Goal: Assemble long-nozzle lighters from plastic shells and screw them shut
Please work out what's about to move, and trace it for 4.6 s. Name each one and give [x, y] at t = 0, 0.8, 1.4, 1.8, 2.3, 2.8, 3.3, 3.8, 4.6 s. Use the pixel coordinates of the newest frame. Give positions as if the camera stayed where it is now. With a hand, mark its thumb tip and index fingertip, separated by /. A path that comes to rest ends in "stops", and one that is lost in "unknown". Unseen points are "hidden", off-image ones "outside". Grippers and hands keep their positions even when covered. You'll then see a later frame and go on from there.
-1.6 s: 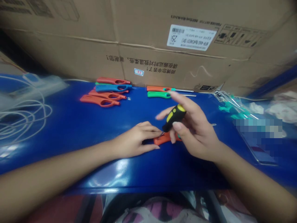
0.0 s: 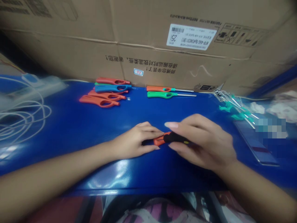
black and yellow screwdriver: [177, 139] [179, 127] [176, 126] [178, 124] [180, 127] [176, 128] [178, 124] [175, 123] [173, 124]
orange long-nozzle lighter: [162, 139] [168, 138] stops
right hand: [169, 144]/[163, 128] [175, 129]/[172, 115] [177, 132]/[167, 113] [172, 135]/[169, 111] [174, 132]/[170, 109] [183, 134]/[170, 115] [171, 130]/[169, 111] [174, 126]/[170, 115] [171, 132]/[166, 114]

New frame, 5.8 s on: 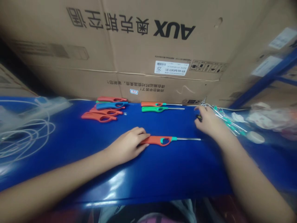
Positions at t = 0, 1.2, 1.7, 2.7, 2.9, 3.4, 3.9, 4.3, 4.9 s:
black and yellow screwdriver: [199, 117] hidden [202, 124] stops
orange long-nozzle lighter: [160, 141] [156, 114] stops
blue plastic shell half: [109, 105] [109, 105] [109, 105] [123, 101] [153, 132] [152, 138] [154, 137] [159, 126] [158, 142]
blue plastic shell half: [109, 107] [109, 107] [109, 107] [123, 103] [153, 133] [152, 140] [153, 138] [153, 137] [151, 134]
left hand: [148, 143]/[152, 137] [146, 116]/[145, 112] [142, 120]/[142, 116] [123, 107]/[122, 107] [149, 137]/[147, 138] [149, 144]/[153, 132] [148, 141]/[151, 132] [148, 141]/[148, 128] [146, 139]/[147, 126]
right hand: [196, 118]/[195, 110] [186, 123]/[183, 116] [175, 126]/[169, 126] [169, 133]/[162, 131] [167, 137]/[161, 132] [165, 146]/[166, 144] [165, 144]/[167, 143] [174, 124]/[172, 127] [169, 133]/[168, 135]

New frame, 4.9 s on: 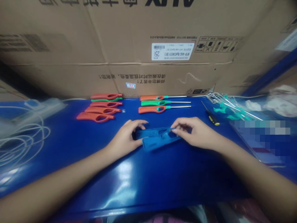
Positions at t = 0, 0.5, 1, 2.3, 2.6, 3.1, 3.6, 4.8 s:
blue plastic shell half: [160, 142] [159, 149] [159, 144] [161, 145] [162, 144] [162, 143] [159, 141] [159, 136]
blue plastic shell half: [152, 133] [157, 132] [157, 132] [160, 131] [153, 124] stops
metal nozzle tube with white wires: hidden hidden hidden hidden hidden [228, 106] [210, 99] [175, 125]
left hand: [147, 138]/[148, 124] [149, 137]/[151, 129] [149, 141]/[154, 137] [152, 150]/[159, 136] [152, 151]/[161, 139] [151, 150]/[158, 140] [148, 147]/[154, 138] [149, 139]/[149, 131]
right hand: [173, 131]/[172, 133] [171, 140]/[171, 135] [170, 140]/[167, 139] [213, 106]/[210, 101] [225, 111]/[229, 107] [221, 106]/[226, 107] [205, 103]/[204, 100] [174, 129]/[169, 126]

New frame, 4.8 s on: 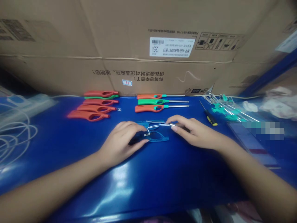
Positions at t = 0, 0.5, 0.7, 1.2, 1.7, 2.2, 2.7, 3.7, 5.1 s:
metal nozzle tube with white wires: [173, 125] [170, 128] [170, 128] [169, 134] [170, 136] [170, 136] [169, 138] [167, 140] [169, 138]
left hand: [146, 140]/[145, 131] [147, 141]/[149, 133] [145, 139]/[149, 134] [144, 141]/[151, 136] [144, 135]/[149, 131] [145, 136]/[149, 132] [145, 137]/[149, 133] [146, 139]/[150, 136] [146, 144]/[152, 133]
right hand: [172, 129]/[167, 126] [170, 132]/[169, 130] [170, 131]/[172, 132] [169, 136]/[171, 136] [171, 138]/[171, 138] [172, 138]/[171, 138] [171, 140]/[169, 141] [165, 139]/[169, 142] [168, 135]/[167, 134]

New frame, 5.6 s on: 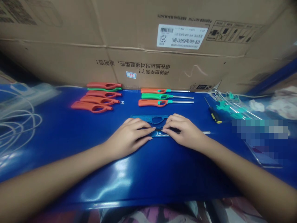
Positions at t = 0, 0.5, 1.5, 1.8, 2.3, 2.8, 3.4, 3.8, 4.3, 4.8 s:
metal nozzle tube with white wires: [173, 134] [176, 133] [172, 133] [171, 132] [170, 133] [169, 132] [169, 132] [170, 131] [176, 128] [174, 129]
left hand: [151, 138]/[156, 131] [149, 138]/[157, 132] [150, 139]/[158, 128] [150, 139]/[159, 128] [150, 140]/[158, 131] [151, 141]/[159, 134] [149, 139]/[159, 134] [148, 139]/[158, 134] [148, 139]/[157, 137] [149, 138]/[157, 136]
right hand: [163, 130]/[163, 133] [174, 127]/[175, 130] [165, 136]/[164, 135] [165, 136]/[164, 136] [164, 138]/[165, 137] [164, 135]/[165, 135] [167, 137]/[167, 138] [171, 141]/[172, 142] [178, 129]/[175, 127] [175, 128]/[176, 129]

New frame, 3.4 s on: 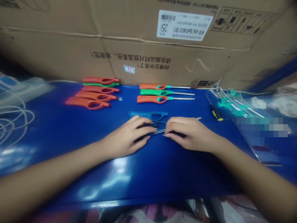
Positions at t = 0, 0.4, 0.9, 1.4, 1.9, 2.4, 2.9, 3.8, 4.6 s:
metal nozzle tube with white wires: [169, 129] [170, 129] [176, 125] [174, 126] [173, 127] [174, 129] [174, 130] stops
right hand: [167, 135]/[167, 136] [171, 139]/[172, 141] [179, 126]/[175, 124] [175, 125]/[176, 127] [175, 127]/[172, 130] [170, 128]/[173, 131] [169, 134]/[165, 132] [165, 140]/[161, 138] [171, 140]/[169, 140]

